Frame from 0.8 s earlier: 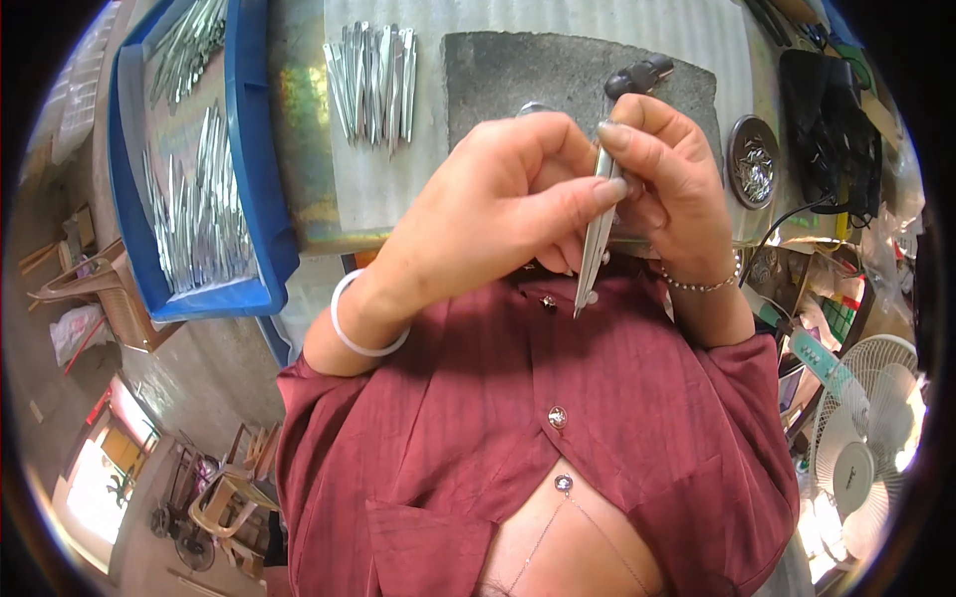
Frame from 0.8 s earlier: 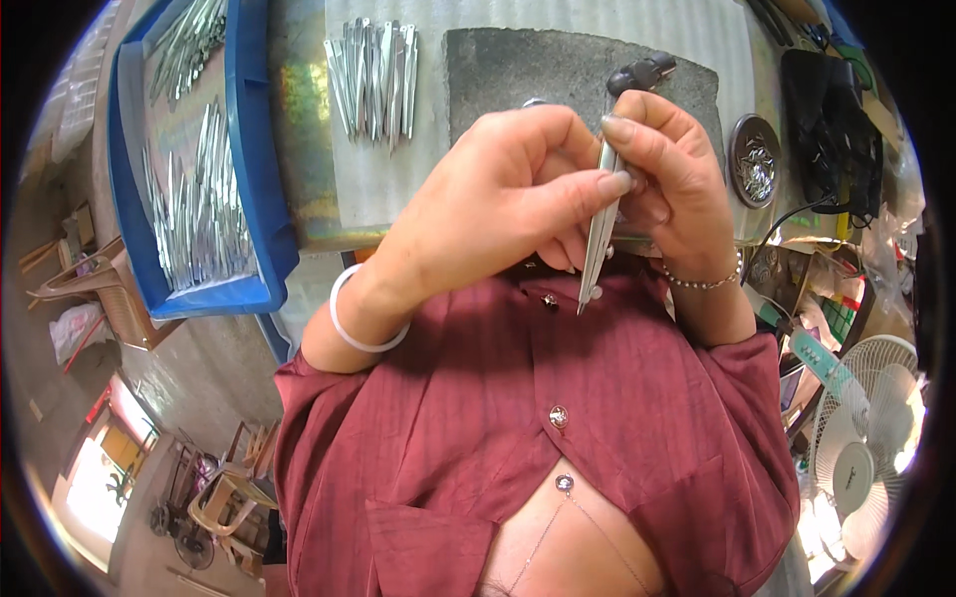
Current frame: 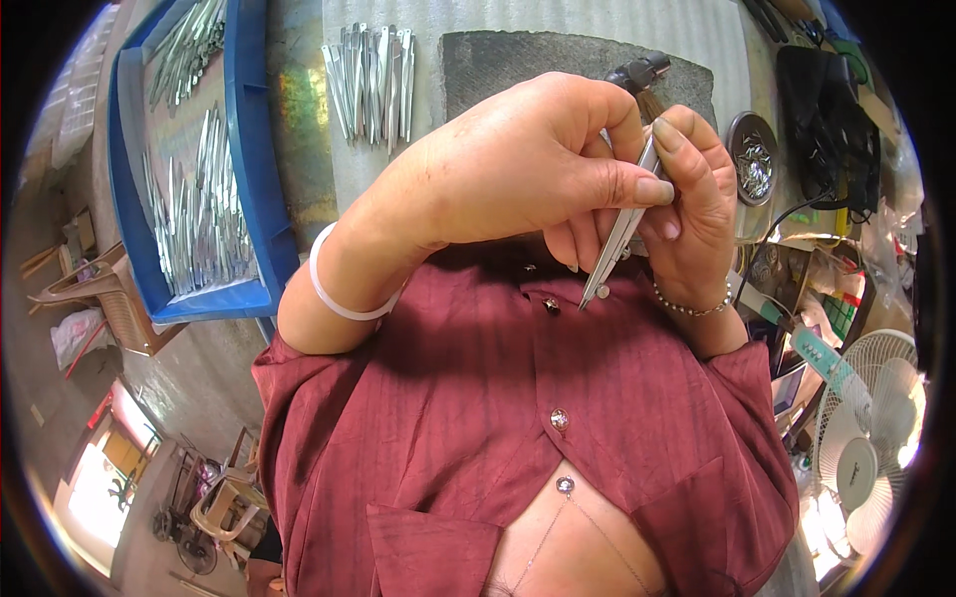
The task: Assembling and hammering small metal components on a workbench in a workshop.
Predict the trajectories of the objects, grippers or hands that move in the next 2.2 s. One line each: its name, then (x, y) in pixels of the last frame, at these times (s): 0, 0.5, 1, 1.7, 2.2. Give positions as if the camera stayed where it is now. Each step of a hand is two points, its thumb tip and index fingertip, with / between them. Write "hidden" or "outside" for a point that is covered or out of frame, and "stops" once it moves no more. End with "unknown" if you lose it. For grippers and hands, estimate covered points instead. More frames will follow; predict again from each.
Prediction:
silver metal drafting compass: (626, 219) (659, 231) (656, 217) (604, 233) (579, 258)
left hand: (661, 187)/(625, 185) (704, 195)/(665, 186) (705, 194)/(659, 181) (648, 199)/(599, 194) (623, 217)/(574, 215)
right hand: (669, 124)/(664, 153) (717, 130)/(708, 162) (702, 124)/(694, 150) (649, 124)/(642, 155) (623, 145)/(620, 174)

